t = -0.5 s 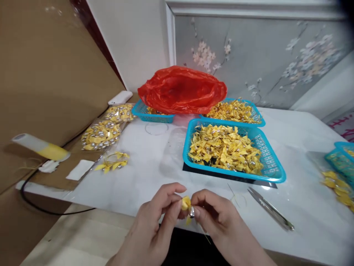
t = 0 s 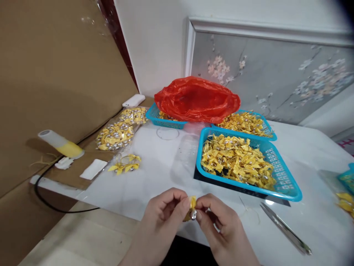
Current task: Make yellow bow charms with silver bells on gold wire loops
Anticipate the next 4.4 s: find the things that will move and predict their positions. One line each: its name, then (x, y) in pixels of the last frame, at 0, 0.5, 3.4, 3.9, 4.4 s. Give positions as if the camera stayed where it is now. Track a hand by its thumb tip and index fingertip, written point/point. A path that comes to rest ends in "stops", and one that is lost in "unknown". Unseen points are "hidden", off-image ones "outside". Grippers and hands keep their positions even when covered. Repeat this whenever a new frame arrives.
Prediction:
yellow bow charm with silver bell and gold loop: (192, 208) (193, 209) (112, 167) stops
needle with yellow thread: (244, 206) (244, 206) hidden hidden (220, 210)
left hand: (191, 197)/(191, 215) (189, 200)/(187, 215) (76, 189)/(78, 176) (93, 183)/(96, 173) unknown
right hand: (196, 207)/(191, 213) (198, 191)/(194, 210) unknown

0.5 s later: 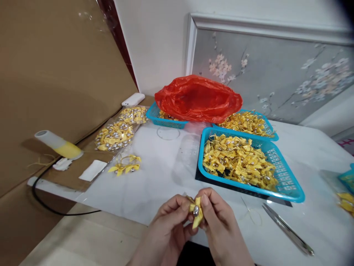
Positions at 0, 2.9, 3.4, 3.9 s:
yellow bow charm with silver bell and gold loop: (196, 211) (113, 168) stops
needle with yellow thread: (247, 207) hidden hidden (223, 211)
left hand: (193, 202)/(191, 218) (75, 191)/(77, 177) (93, 184)/(96, 174) unknown

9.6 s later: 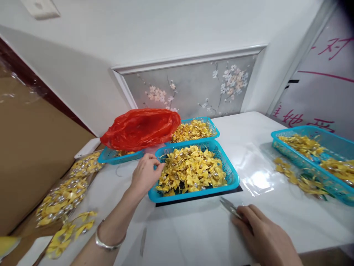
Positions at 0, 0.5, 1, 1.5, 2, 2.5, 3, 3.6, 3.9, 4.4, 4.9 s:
needle with yellow thread: (243, 203) (251, 190) (202, 194) (192, 200) (180, 207) hidden hidden hidden hidden hidden hidden
yellow bow charm with silver bell and gold loop: hidden (166, 167) (168, 164) (181, 214) (178, 225) (174, 237) (167, 236) (170, 243) (172, 236) (171, 242) (174, 242)
left hand: (162, 157)/(161, 151) (158, 152)/(158, 160) (157, 157)/(160, 159) (160, 197)/(165, 204) (156, 221)/(162, 212) (164, 223)/(162, 212) (164, 230)/(168, 245) (162, 243)/(166, 231) (174, 244)/(168, 222) (170, 258)/(168, 226) (170, 238)/(170, 231)
right hand: (237, 213)/(237, 214) (256, 198)/(254, 194) (211, 198)/(205, 200) (176, 226)/(173, 218) (176, 229)/(172, 225) (185, 232)/(174, 227) (180, 252)/(165, 256) (180, 236)/(180, 249) (182, 235)/(184, 252) (179, 230)/(185, 251) (178, 233)/(187, 254)

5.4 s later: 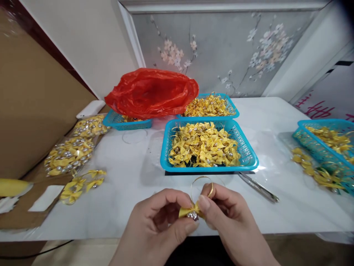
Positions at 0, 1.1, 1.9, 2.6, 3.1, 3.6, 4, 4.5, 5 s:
needle with yellow thread: hidden (203, 208) (192, 208) hidden hidden hidden hidden hidden hidden
yellow bow charm with silver bell and gold loop: (192, 211) (189, 207) (185, 211) (174, 243) (177, 238) (181, 235) (193, 224) (193, 221) (201, 215)
left hand: (196, 221)/(190, 215) (186, 206)/(185, 204) (183, 207)/(184, 210) (176, 240)/(172, 243) (176, 229)/(175, 234) (179, 221)/(179, 229) (184, 214)/(189, 219) (196, 232)/(198, 222) (193, 223)/(206, 223)
right hand: (197, 195)/(205, 215) (209, 197)/(204, 202) (198, 206)/(190, 214) (206, 225)/(203, 245) (203, 223)/(195, 241) (206, 222)/(196, 232) (206, 218)/(199, 229) (204, 222)/(198, 230) (205, 217)/(204, 229)

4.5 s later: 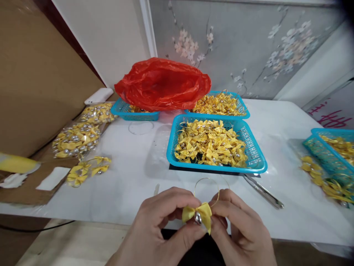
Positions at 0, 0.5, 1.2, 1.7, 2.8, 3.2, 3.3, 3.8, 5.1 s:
yellow bow charm with silver bell and gold loop: (199, 215) (207, 210) (211, 209) (210, 208) (209, 209) (210, 209) (210, 209) (208, 201) (185, 181)
left hand: (202, 226)/(205, 216) (198, 217)/(213, 219) (197, 217)/(210, 204) (200, 203)/(212, 205) (199, 201)/(210, 206) (200, 203)/(216, 211) (199, 203)/(215, 208) (197, 201)/(214, 195) (177, 182)/(181, 173)
right hand: (209, 217)/(203, 224) (211, 213)/(209, 224) (213, 212)/(214, 227) (214, 215)/(203, 215) (212, 213)/(202, 214) (210, 211)/(203, 214) (211, 208)/(205, 214) (224, 206)/(219, 194) (234, 215)/(219, 217)

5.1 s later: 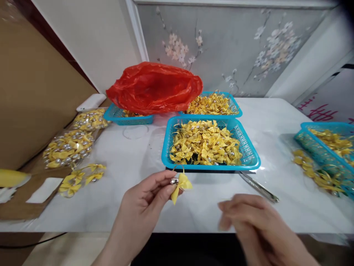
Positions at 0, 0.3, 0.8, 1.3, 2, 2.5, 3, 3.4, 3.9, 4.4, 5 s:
needle with yellow thread: hidden (187, 197) (189, 192) (191, 198) (197, 187) (201, 179) (200, 176) (211, 168) (200, 189) (202, 189) (202, 190)
yellow bow charm with silver bell and gold loop: (180, 184) (185, 187) (187, 186) (187, 190) (171, 184) (196, 177) (196, 182) (197, 185) (193, 184) (195, 183) (195, 185)
left hand: (172, 185)/(176, 176) (176, 189)/(183, 181) (179, 194)/(186, 188) (182, 195)/(184, 178) (168, 190)/(174, 184) (187, 177)/(201, 168) (196, 184)/(198, 177) (190, 183)/(195, 184) (186, 183)/(189, 184) (188, 183)/(192, 186) (188, 184)/(194, 188)
right hand: (228, 214)/(214, 218) (197, 205)/(184, 193) (199, 197)/(186, 192) (198, 202)/(189, 192) unknown

